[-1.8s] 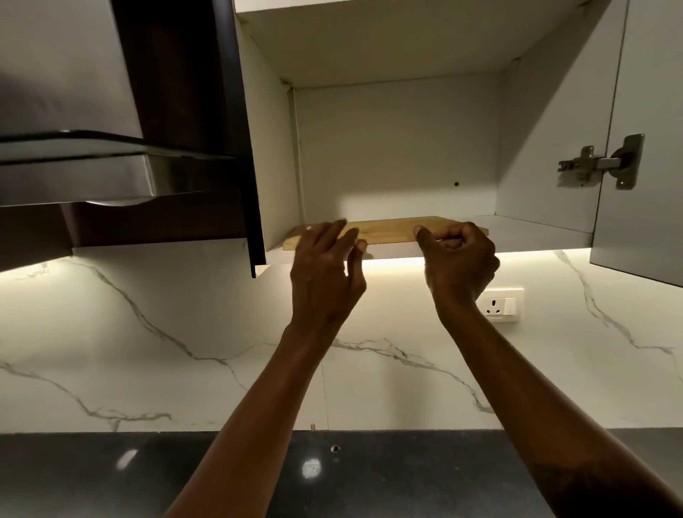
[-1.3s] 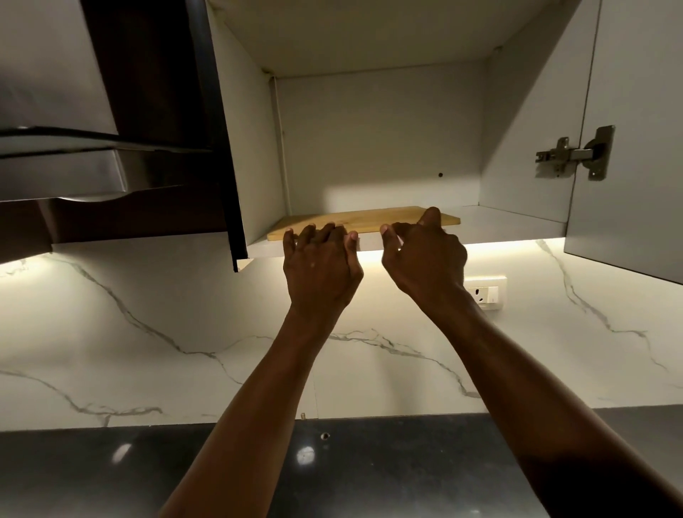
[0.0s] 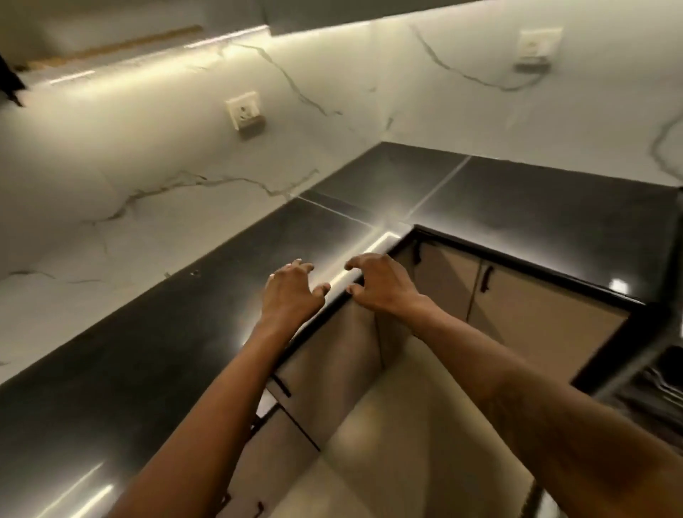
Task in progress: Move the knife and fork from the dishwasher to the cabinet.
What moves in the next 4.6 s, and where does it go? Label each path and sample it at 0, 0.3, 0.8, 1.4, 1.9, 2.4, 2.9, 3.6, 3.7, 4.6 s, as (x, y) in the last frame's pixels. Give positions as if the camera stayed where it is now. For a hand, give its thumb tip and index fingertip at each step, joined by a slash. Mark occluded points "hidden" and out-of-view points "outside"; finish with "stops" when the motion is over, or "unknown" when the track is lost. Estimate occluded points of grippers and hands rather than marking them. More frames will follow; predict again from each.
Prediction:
left hand: (329, 285)/(312, 263) (438, 346)/(420, 322) outside/(658, 451) outside outside outside outside outside outside outside
right hand: (347, 287)/(346, 266) (459, 349)/(457, 326) outside outside outside outside outside outside outside outside

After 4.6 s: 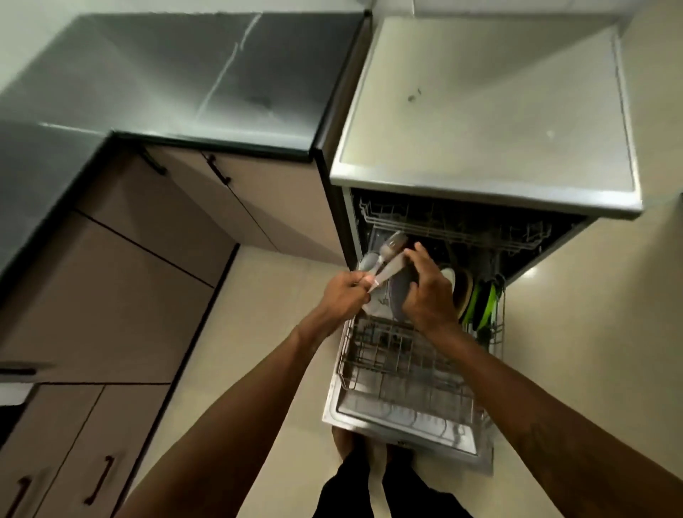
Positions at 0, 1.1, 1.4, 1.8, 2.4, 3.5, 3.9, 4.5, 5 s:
metal fork: (382, 260) outside outside outside outside outside outside outside outside
metal table knife: (388, 271) outside outside outside outside outside outside outside outside
left hand: (371, 280)/(373, 296) outside/(3, 255) outside outside outside outside outside outside outside
right hand: (409, 285)/(407, 252) outside outside outside outside outside outside outside outside

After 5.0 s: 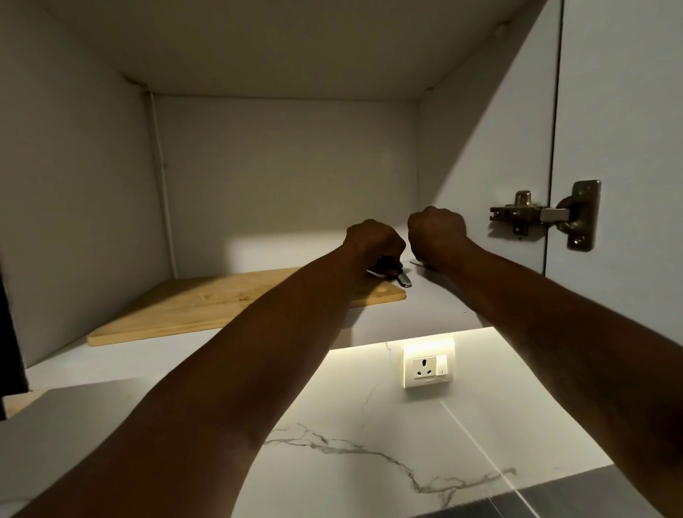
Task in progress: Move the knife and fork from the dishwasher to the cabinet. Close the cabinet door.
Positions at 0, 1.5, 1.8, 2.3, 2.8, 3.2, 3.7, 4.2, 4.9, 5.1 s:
metal fork: (401, 277) (421, 275) (420, 276) (408, 266) stops
metal table knife: (427, 267) (448, 274) (448, 274) (454, 272) stops
tall brown cabinet door with white inside: (624, 144) (624, 144) (624, 144) (624, 144) (624, 144) (624, 144) (624, 144) (624, 144) outside outside
left hand: (395, 259)/(396, 261) (404, 268)/(411, 268) (403, 269)/(411, 268) (404, 246)/(389, 246) (374, 274)/(357, 261) (330, 379)/(311, 333) unknown
right hand: (429, 238)/(423, 233) (409, 257)/(419, 247) (411, 254)/(421, 242) (427, 229)/(417, 229) (399, 244)/(397, 230) (376, 341)/(385, 298) unknown

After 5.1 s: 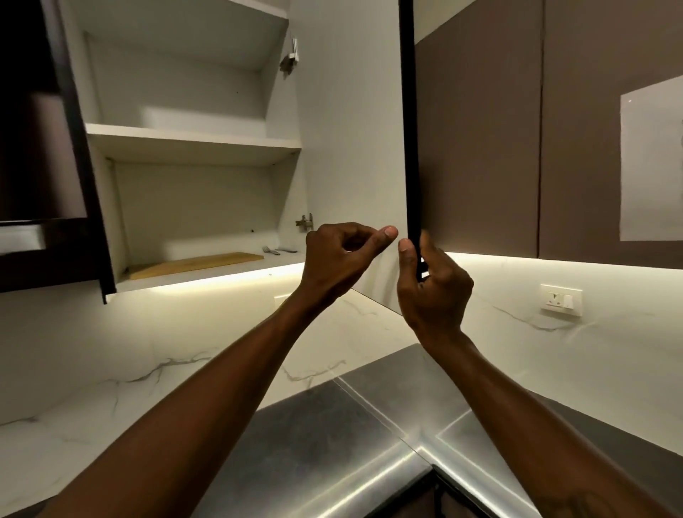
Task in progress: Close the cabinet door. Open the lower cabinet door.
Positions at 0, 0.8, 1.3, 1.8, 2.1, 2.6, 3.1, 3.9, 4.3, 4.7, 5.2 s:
tall brown cabinet door with white inside: (354, 133) (245, 156) (219, 157) (208, 155) (203, 154) (189, 156) (167, 182) (167, 182) hidden hidden hidden
left hand: (388, 229)/(381, 236) (137, 250)/(140, 257) (89, 260)/(92, 261) (84, 253)/(91, 257) (86, 250)/(92, 258) (95, 252)/(96, 261) (120, 283)/(123, 279) (354, 425)/(349, 411) outside outside outside
right hand: (408, 242)/(417, 234) (143, 270)/(170, 249) (96, 279)/(118, 250) (91, 277)/(108, 251) (94, 285)/(112, 251) (97, 286)/(113, 253) (138, 300)/(141, 277) (371, 432)/(377, 409) outside outside outside

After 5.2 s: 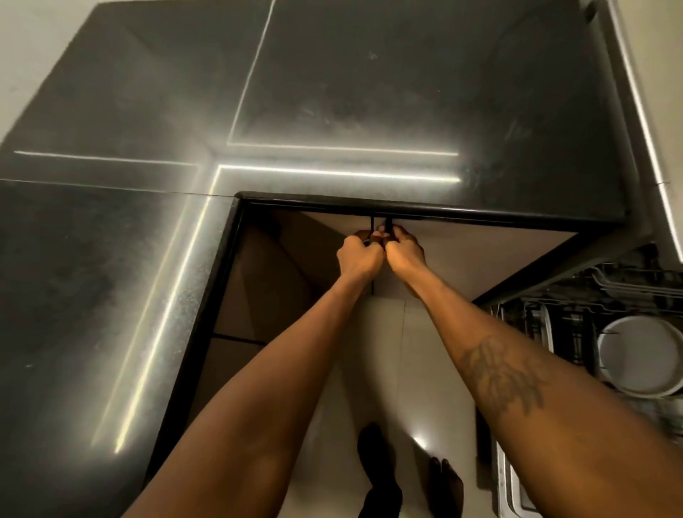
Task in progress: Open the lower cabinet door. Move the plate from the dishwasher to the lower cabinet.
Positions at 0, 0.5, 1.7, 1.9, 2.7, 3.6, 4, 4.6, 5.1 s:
brown cabinet door with black handle: (464, 254) (479, 279) (539, 337) (553, 336) (589, 349) (578, 348) stops
dark speckled plate: hidden (564, 338) (564, 338) (564, 338) (564, 338) (564, 342) (612, 355) (608, 384) (569, 390)
left hand: (377, 234)/(379, 244) (401, 271)/(396, 267) (564, 429)/(554, 413) (602, 447)/(580, 410) outside (603, 357)/(589, 351) (656, 403)/(670, 388) (620, 360)/(625, 366) (585, 372)/(582, 375)
right hand: (385, 238)/(380, 229) (416, 277)/(398, 293) (573, 416)/(560, 426) (604, 427)/(581, 423) outside (664, 391)/(659, 386) outside outside (677, 369)/(681, 369)

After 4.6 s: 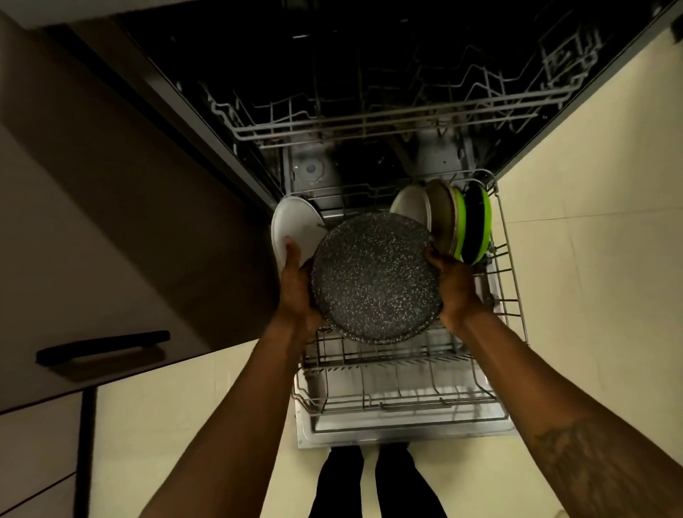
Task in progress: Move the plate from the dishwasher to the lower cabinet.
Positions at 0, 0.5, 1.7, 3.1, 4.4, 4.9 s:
dark speckled plate: (377, 278) (342, 295) (343, 355) hidden hidden (66, 84)
white plate: (412, 208) (408, 233) (357, 291) (165, 420) (119, 124) (133, 82)
left hand: (296, 242)/(336, 250) (284, 269)/(300, 274) (261, 267)/(288, 267) (19, 448)/(61, 431) (4, 144)/(18, 133) outside
right hand: (425, 252)/(415, 244) (411, 240)/(426, 239) (416, 294)/(403, 299) (153, 460)/(162, 457) (116, 115)/(129, 116) (128, 108)/(139, 102)

